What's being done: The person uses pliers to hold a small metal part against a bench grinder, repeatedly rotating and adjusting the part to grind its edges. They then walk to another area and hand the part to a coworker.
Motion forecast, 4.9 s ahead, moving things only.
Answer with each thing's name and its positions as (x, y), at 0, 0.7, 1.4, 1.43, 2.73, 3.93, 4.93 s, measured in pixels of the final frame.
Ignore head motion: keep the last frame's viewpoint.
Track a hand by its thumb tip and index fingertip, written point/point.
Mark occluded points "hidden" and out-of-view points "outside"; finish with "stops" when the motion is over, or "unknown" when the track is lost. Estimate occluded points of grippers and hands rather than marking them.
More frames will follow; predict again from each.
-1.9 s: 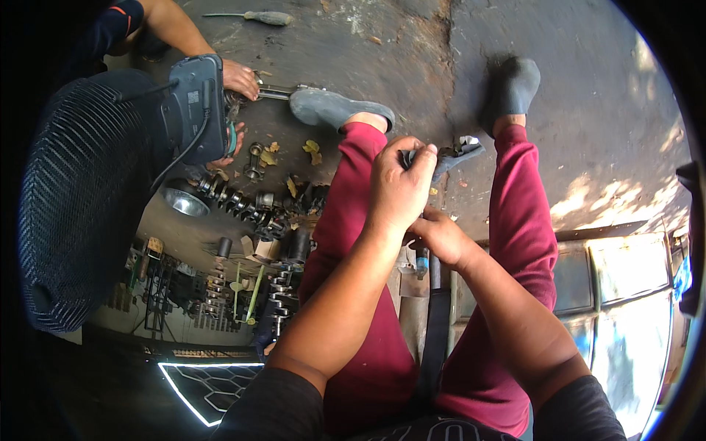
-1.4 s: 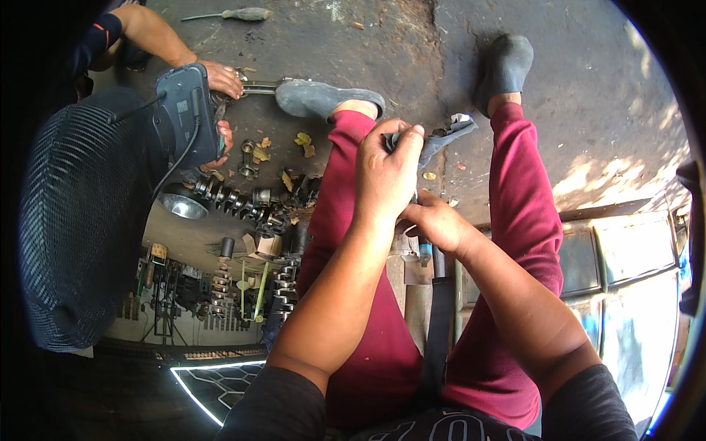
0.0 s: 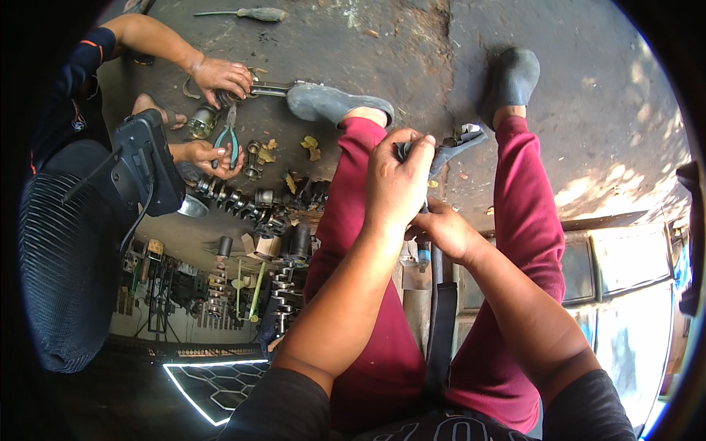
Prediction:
dark gray sandpaper strip: (443, 153) (445, 149) (456, 163) (455, 163) (435, 156) stops
left hand: (426, 135)/(426, 146) (429, 132)/(428, 144) (441, 150)/(438, 159) (440, 150)/(437, 159) (417, 141)/(417, 151) stops
right hand: (407, 217)/(404, 215) (402, 215)/(400, 217) (406, 220)/(404, 225) (406, 221)/(404, 227) (399, 217)/(398, 228) stops

